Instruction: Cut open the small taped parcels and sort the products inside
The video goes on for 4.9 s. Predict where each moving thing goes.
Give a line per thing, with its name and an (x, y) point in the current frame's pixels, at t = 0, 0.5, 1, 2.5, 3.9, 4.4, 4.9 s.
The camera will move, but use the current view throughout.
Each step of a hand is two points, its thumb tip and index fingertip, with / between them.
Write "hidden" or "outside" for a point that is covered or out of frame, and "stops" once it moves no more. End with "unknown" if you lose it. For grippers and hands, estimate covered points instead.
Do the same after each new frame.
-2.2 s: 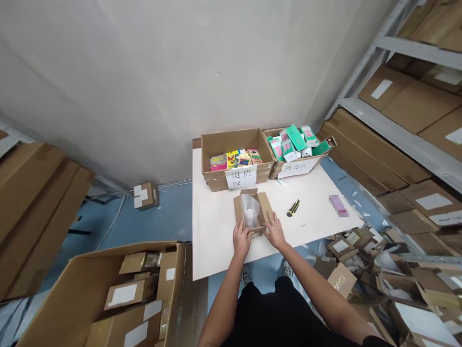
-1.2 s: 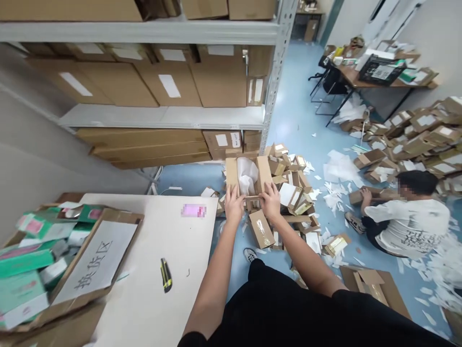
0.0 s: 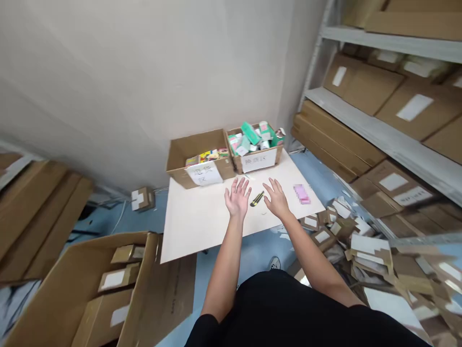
oblong taped cardboard parcel: (103, 319) (103, 319) (103, 319) (105, 322) (134, 219) (191, 209) (193, 213)
left hand: (239, 187)/(240, 176) (151, 252)/(141, 240) outside (114, 332)/(102, 344) (103, 235)/(102, 228) (180, 211)/(162, 212) (177, 203)/(168, 193)
right hand: (266, 197)/(262, 185) (170, 241)/(159, 231) (88, 310)/(64, 309) (125, 300)/(114, 298) (162, 214)/(163, 209) (212, 205)/(211, 202) (198, 205)/(204, 198)

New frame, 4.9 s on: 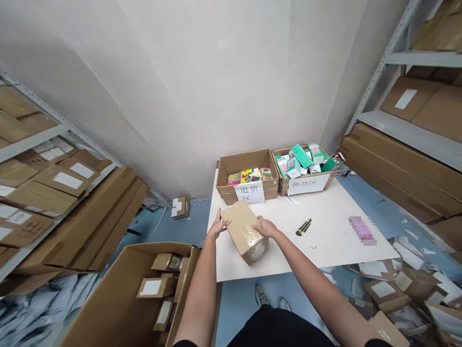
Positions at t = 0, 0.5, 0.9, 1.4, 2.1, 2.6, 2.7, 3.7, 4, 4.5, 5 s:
oblong taped cardboard parcel: (245, 231) (241, 222) (243, 221) (265, 222) (262, 224) (264, 224) (265, 223) (262, 229) (261, 227) stops
yellow and black utility knife: (304, 227) (304, 227) (304, 227) (304, 227) (305, 222) (290, 205) (287, 200) (266, 212) (259, 216) (282, 247) (293, 235)
left hand: (232, 218)/(221, 206) (234, 219)/(233, 213) (241, 232)/(240, 219) (258, 234)/(246, 217) (254, 237)/(244, 212) (258, 239)/(247, 213) (261, 238)/(248, 213) (268, 229)/(254, 212) (267, 232)/(254, 213) (269, 235)/(258, 212) (261, 237)/(261, 215)
right hand: (252, 224)/(255, 217) (257, 208)/(260, 211) (259, 214)/(256, 214) (278, 229)/(274, 217) (302, 224)/(307, 225) (288, 206)/(291, 201) (285, 204)/(286, 198) unknown

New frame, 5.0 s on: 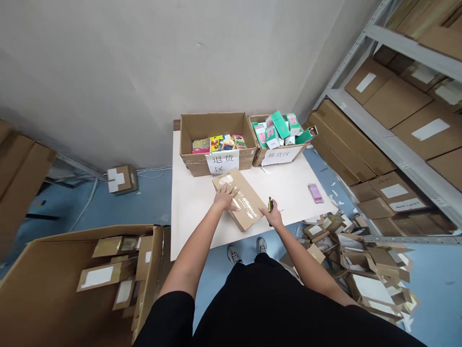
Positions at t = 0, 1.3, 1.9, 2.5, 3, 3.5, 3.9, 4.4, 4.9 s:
oblong taped cardboard parcel: (240, 199) (246, 198) (247, 198) (247, 199) (247, 198) (244, 195) (256, 195) (248, 196) (251, 195)
yellow and black utility knife: (271, 205) (281, 191) (281, 191) (280, 195) (283, 196) (275, 192) (273, 173) (278, 183) (289, 187)
left hand: (239, 211)/(238, 189) (257, 197)/(249, 187) (258, 197)/(249, 187) (258, 197)/(249, 186) (258, 197)/(249, 187) (240, 193)/(228, 187) (248, 194)/(244, 187) (254, 197)/(242, 189) (265, 193)/(258, 184)
right hand: (262, 207)/(274, 199) (278, 190)/(274, 185) (278, 191)/(274, 185) (279, 196)/(275, 190) (282, 199)/(280, 191) (263, 189)/(270, 182) (264, 178)/(272, 169) (267, 188)/(277, 176) (287, 186)/(286, 178)

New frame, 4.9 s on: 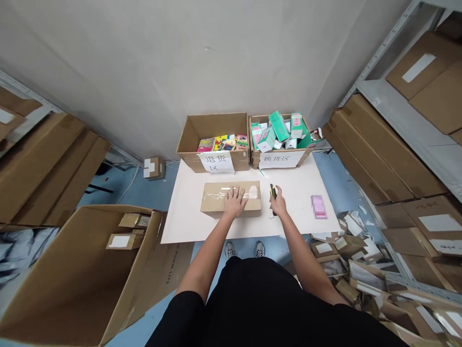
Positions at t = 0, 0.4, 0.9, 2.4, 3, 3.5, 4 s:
yellow and black utility knife: (274, 197) (267, 202) (265, 200) (270, 212) (264, 205) (260, 199) (262, 199)
right hand: (272, 196)/(275, 186) (267, 204)/(265, 194) (264, 202)/(263, 193) (270, 215)/(269, 204) unknown

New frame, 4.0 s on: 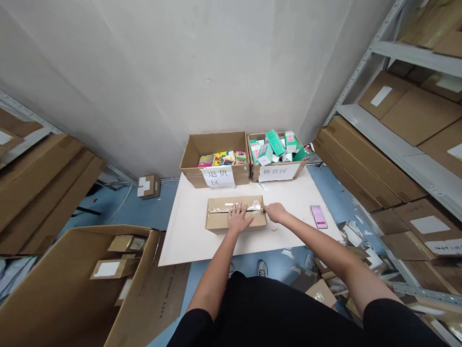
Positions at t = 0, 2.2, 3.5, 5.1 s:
oblong taped cardboard parcel: (235, 213) (218, 209) (215, 214) (218, 211)
yellow and black utility knife: (266, 209) (231, 229) (210, 189) hidden
left hand: (253, 217)/(246, 205) (214, 221)/(211, 220) (212, 218)/(207, 193) (215, 222)/(206, 202)
right hand: (271, 215)/(264, 210) (225, 220)/(226, 220) (211, 193)/(210, 185) unknown

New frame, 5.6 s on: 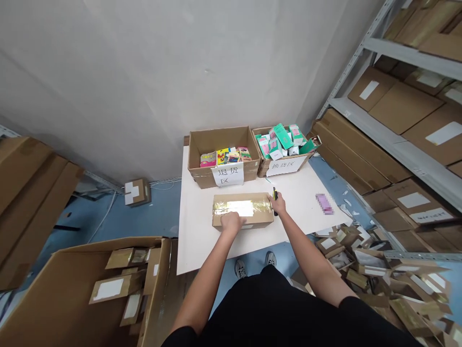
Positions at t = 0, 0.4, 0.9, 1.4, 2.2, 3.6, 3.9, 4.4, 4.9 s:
yellow and black utility knife: (275, 200) (283, 214) (279, 207) (279, 208) (277, 205) hidden (271, 206) (267, 190) (277, 204)
left hand: (247, 216)/(235, 213) (249, 211)/(243, 198) (249, 210)/(243, 197) (250, 209)/(244, 198) (249, 210)/(244, 198) (235, 220)/(231, 217) (239, 201)/(243, 195) (240, 209)/(231, 201) (250, 204)/(246, 195)
right hand: (269, 196)/(274, 193) (278, 210)/(279, 208) (275, 204)/(277, 210) stops

